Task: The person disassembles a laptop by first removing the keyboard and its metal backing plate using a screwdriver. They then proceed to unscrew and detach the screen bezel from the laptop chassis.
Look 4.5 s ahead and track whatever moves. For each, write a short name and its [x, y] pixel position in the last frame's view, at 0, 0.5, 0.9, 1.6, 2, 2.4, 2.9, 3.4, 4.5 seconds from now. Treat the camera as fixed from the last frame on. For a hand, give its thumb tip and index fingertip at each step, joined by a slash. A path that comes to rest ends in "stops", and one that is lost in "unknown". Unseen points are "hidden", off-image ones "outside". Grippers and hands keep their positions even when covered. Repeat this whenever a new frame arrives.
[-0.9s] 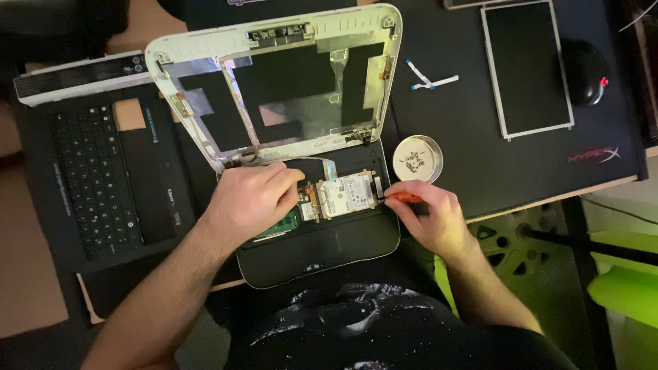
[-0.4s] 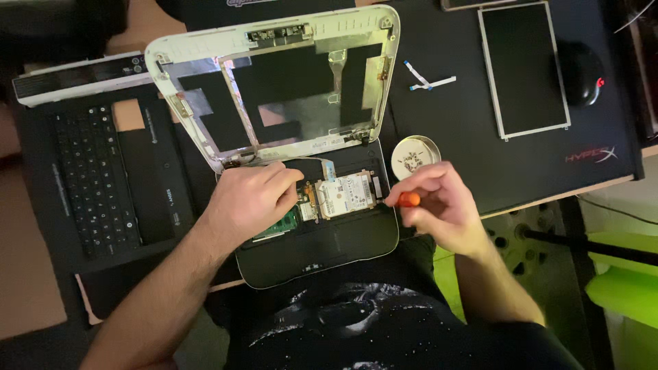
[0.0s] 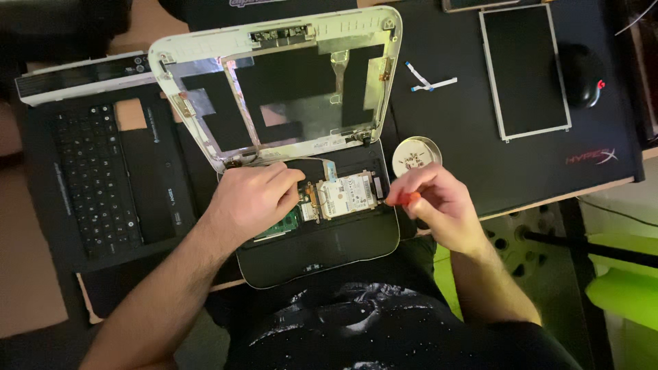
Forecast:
orange-handled screwdriver: [405, 198] [404, 195] [402, 198] [407, 202] [410, 194] [438, 179] [463, 158] [377, 191] [330, 221]
left hand: [293, 176]/[295, 184] [293, 176]/[296, 183] [292, 175]/[294, 184] [291, 175]/[294, 183] [292, 175]/[295, 182] [292, 175]/[293, 184] [290, 175]/[293, 185] [293, 184]/[292, 185] [296, 189]/[292, 186]
right hand: [409, 195]/[405, 192] [419, 190]/[390, 192] [413, 201]/[392, 187] [402, 211]/[405, 195] [388, 201]/[387, 191] [428, 177]/[419, 173] [437, 157]/[455, 153] [356, 203]/[362, 187] [340, 227]/[317, 210]

